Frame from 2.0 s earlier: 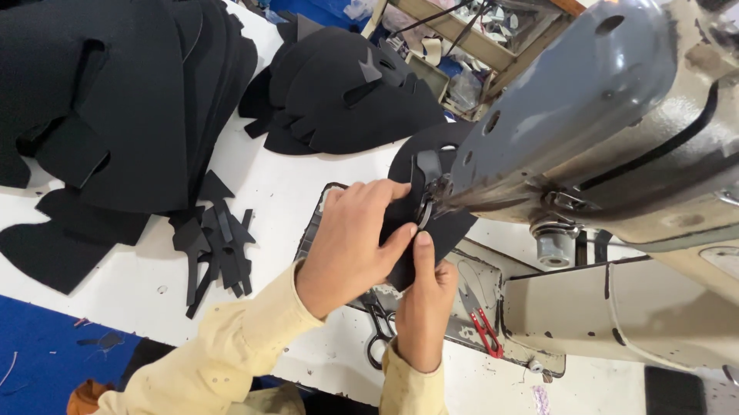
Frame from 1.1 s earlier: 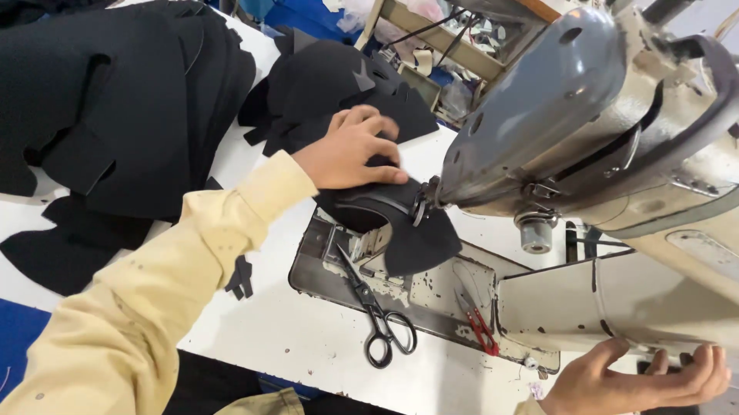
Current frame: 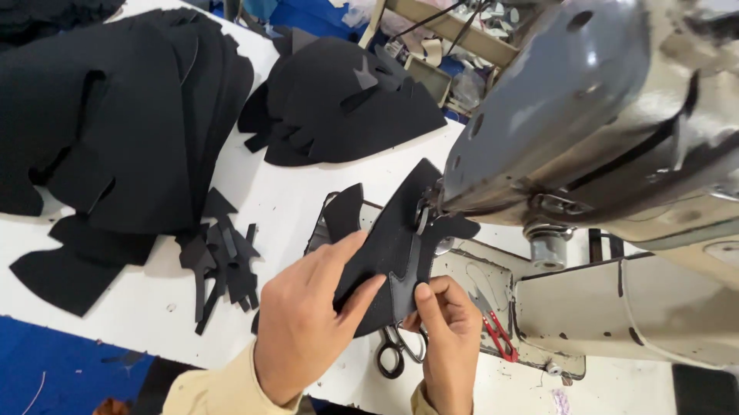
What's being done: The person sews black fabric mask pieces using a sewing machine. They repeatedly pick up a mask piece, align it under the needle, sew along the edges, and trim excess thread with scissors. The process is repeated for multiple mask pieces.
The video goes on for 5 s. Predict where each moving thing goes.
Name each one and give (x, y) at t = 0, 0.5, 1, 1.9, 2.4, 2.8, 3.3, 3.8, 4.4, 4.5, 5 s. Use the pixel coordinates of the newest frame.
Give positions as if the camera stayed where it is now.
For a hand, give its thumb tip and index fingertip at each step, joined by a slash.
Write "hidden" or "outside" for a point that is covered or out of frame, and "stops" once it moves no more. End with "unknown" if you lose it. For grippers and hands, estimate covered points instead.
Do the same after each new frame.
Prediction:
black fabric mask piece: (383, 254) (380, 260) (378, 234) (386, 190) (393, 168) stops
black fabric mask piece: (102, 121) (102, 121) (102, 121) (102, 121) (102, 121) (102, 121) (77, 113) (247, 242) (422, 376) (438, 377) (404, 382)
small gray trim piece with a thin tail: (217, 205) (217, 205) (217, 205) (217, 205) (217, 205) (217, 205) (217, 205) (217, 205) (217, 205) (217, 205) (229, 218)
black-handled scissors: (393, 344) (393, 344) (393, 344) (393, 344) (393, 344) (366, 336) (349, 285) stops
left hand: (377, 277)/(357, 234) (369, 270)/(352, 229) (375, 226)/(363, 188) (433, 184)/(449, 155) (342, 201)/(301, 154) (346, 209)/(345, 195) (163, 156)/(94, 129) unknown
right hand: (425, 288)/(416, 302) (425, 286)/(419, 296) (432, 254)/(439, 273) (439, 297)/(473, 255) (640, 395)/(718, 395) (391, 370)/(388, 351) (376, 381)/(365, 370) outside/(374, 393) outside/(440, 405) outside/(439, 407) outside/(428, 394)

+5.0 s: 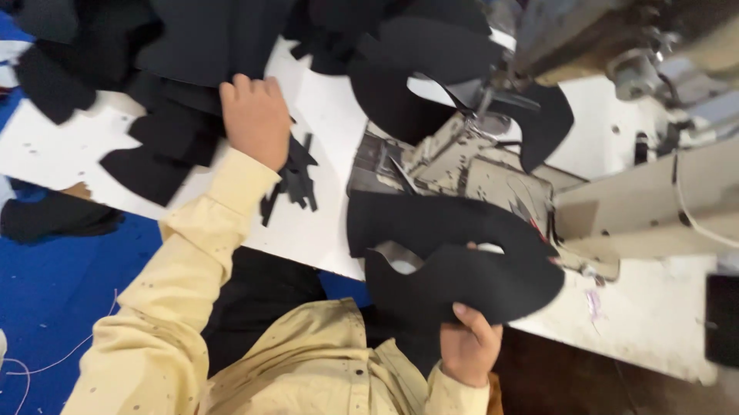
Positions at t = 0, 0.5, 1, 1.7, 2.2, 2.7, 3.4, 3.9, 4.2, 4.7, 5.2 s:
black fabric mask piece: (456, 259) (449, 256) (440, 254) (432, 254) (429, 253) (431, 253) (398, 249) (414, 264) (413, 268) (410, 277) (412, 276)
small gray trim piece with a thin tail: (289, 113) (312, 120) (427, 291) (422, 265) (416, 266) (417, 264) (412, 264) (420, 277) (423, 287) (422, 293) (426, 293)
left hand: (283, 106)/(271, 92) (322, 129)/(316, 106) (416, 293)/(420, 275) (412, 268)/(410, 242) (405, 264)/(412, 239) (408, 265)/(412, 243) (404, 257)/(404, 244) (411, 273)/(413, 253) (390, 272)/(402, 261) (408, 295)/(401, 284) (406, 305)/(402, 281)
right hand: (461, 311)/(479, 269) (456, 306)/(471, 275) (442, 308)/(451, 278) (438, 307)/(446, 273) (434, 307)/(443, 271) (435, 307)/(445, 272) (466, 277)/(462, 258) (441, 270)/(441, 266) (448, 276)/(447, 272) (441, 287)/(442, 281) (446, 284)/(446, 279)

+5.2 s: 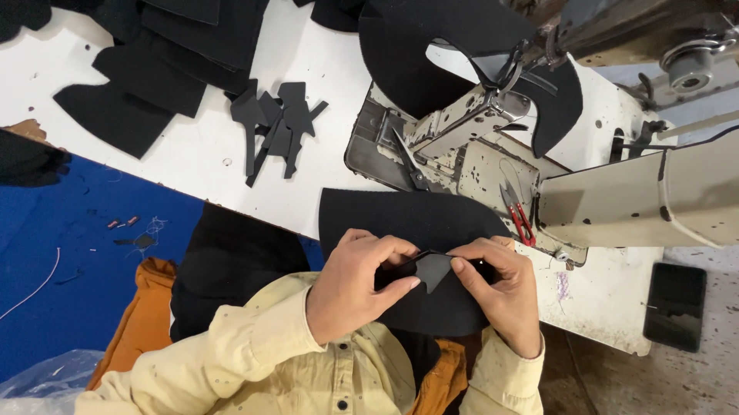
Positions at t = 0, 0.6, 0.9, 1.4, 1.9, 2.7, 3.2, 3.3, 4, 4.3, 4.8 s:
black fabric mask piece: (418, 254) (416, 256) (417, 259) (417, 255) (433, 246) (411, 255) (409, 263) (408, 263) (414, 261) (425, 247) (506, 158)
small gray trim piece with a thin tail: (431, 271) (427, 276) (426, 281) (415, 266) (426, 260) (419, 276) (419, 284) (419, 285) (423, 272) (428, 249) (481, 123)
left hand: (415, 283)/(412, 259) (416, 279)/(407, 270) (419, 277)/(409, 265) (421, 259)/(410, 257) (430, 250)/(419, 250) (421, 275)/(411, 265) (412, 284)/(402, 271) (411, 284)/(400, 274) (423, 266)/(413, 262) (430, 239)/(420, 240) (491, 105)/(471, 112)
right hand: (451, 263)/(452, 258) (447, 273)/(448, 266) (445, 275)/(446, 269) (473, 268)/(473, 258) (452, 303)/(428, 292) (433, 266)/(440, 265) (438, 269)/(444, 267) (437, 270)/(442, 268) (448, 261)/(454, 250) (494, 314)/(460, 304) (532, 165)/(540, 145)

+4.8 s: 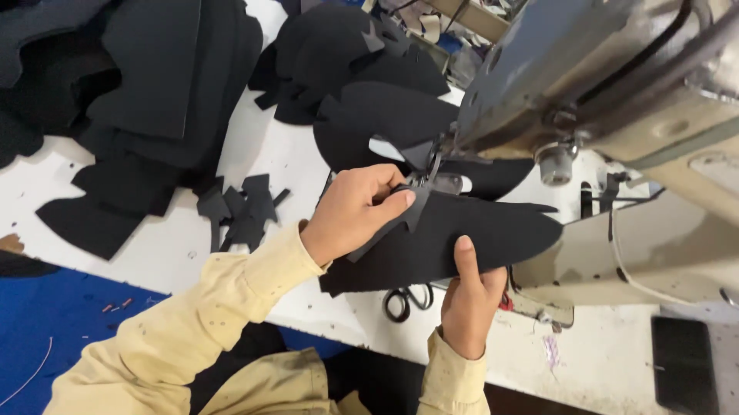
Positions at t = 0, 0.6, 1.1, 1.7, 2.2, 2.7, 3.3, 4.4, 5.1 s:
black fabric mask piece: (439, 240) (434, 222) (442, 223) (432, 218) (424, 220) (419, 209) (423, 196) (422, 200) (434, 180)
small gray trim piece with a thin tail: (406, 212) (411, 195) (417, 197) (416, 192) (412, 190) (412, 178) (414, 162) (412, 162) (422, 182)
left hand: (411, 197)/(398, 203) (419, 176)/(405, 187) (423, 178)/(405, 187) (418, 173)/(405, 181) (414, 177)/(406, 181) (420, 156)/(415, 159) (421, 141)/(412, 143) (419, 144)/(413, 149) (319, 171)/(296, 144)
right hand: (467, 244)/(476, 222) (476, 230)/(472, 223) (701, 305)/(718, 291) (666, 291)/(736, 293) (424, 241)/(431, 199) (432, 222)/(436, 183) (674, 288)/outside (652, 292)/outside (457, 316)/(470, 292)

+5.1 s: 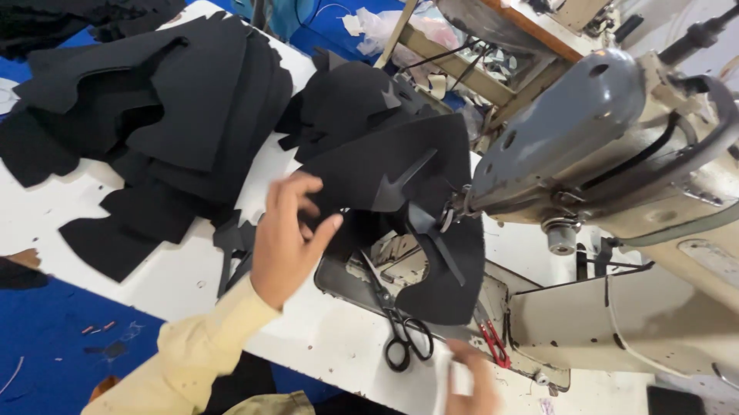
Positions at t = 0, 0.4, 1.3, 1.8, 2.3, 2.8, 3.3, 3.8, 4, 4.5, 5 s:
black fabric mask piece: (381, 167) (368, 179) (321, 32) (390, 97) stops
black fabric mask piece: (441, 240) (441, 240) (441, 240) (441, 240) (411, 207) (405, 200) (449, 195) (460, 223) (456, 231) (460, 235) (462, 233)
small gray trim piece with a thin tail: (431, 233) (431, 233) (431, 233) (431, 233) (440, 243) (436, 240) (443, 233) (440, 222) (445, 225) (444, 227) (441, 218)
black-handled scissors: (393, 314) (366, 343) (383, 324) (404, 305) (447, 288) stops
left hand: (340, 217)/(322, 191) (334, 194)/(307, 177) (295, 17)/(260, 18) (385, 171)/(367, 199) (435, 248)/(433, 246) (432, 243)/(436, 241) (429, 211)/(423, 211) (441, 210)/(440, 214) (424, 222)/(428, 197) (434, 275)/(442, 259) (444, 243)/(433, 205)
right hand: (454, 368)/(468, 344) (377, 368)/(387, 339) (381, 347)/(397, 315) (408, 345)/(411, 328) (478, 328)/(481, 312) (474, 259)/(463, 234) (448, 282)/(460, 235) (414, 280)/(443, 236) (459, 306)/(472, 292) (443, 291)/(429, 271) (429, 277)/(418, 270)

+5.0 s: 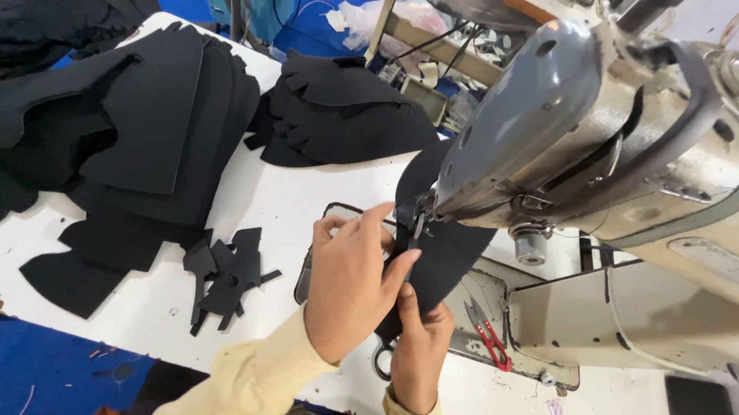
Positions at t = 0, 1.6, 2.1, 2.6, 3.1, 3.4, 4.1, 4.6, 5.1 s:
black fabric mask piece: (433, 242) (392, 207) (395, 222) (373, 271) (367, 259) (370, 259) (369, 243) (365, 229) (371, 206)
small gray trim piece with a thin tail: (406, 228) (369, 196) (383, 201) (400, 298) (396, 283) (395, 280) (401, 261) (404, 244) (405, 226)
left hand: (411, 256)/(396, 215) (382, 251)/(374, 227) (415, 176)/(414, 166) (380, 268)/(360, 232) (371, 250)/(355, 219) (368, 256)/(345, 223) (370, 232)/(353, 210) (380, 209)/(368, 185) (414, 190)/(420, 163)
right hand: (409, 288)/(397, 281) (682, 369)/outside (627, 367)/(713, 358) (466, 256)/(474, 232) (457, 253)/(462, 244) (420, 288)/(408, 300) (422, 268)/(416, 281) (425, 247)/(453, 222) (414, 246)/(449, 224)

